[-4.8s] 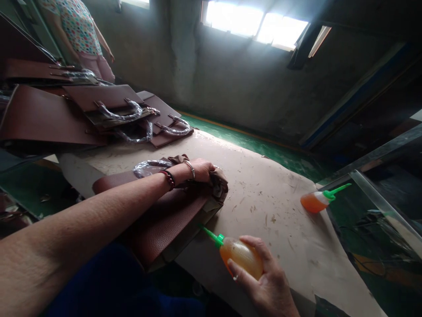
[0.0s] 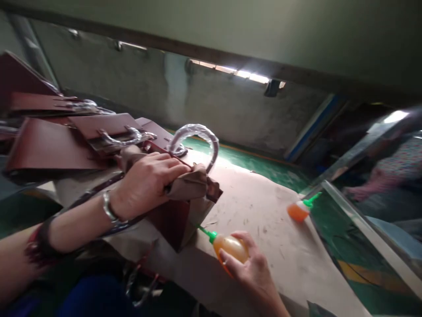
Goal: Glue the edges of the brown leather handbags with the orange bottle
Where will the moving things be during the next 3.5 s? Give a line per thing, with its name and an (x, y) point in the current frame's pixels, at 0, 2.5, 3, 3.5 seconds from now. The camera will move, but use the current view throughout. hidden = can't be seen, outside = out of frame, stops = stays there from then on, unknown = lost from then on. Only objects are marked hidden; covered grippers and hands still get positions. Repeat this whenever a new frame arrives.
brown leather handbag: (178, 201) hidden hidden (154, 214)

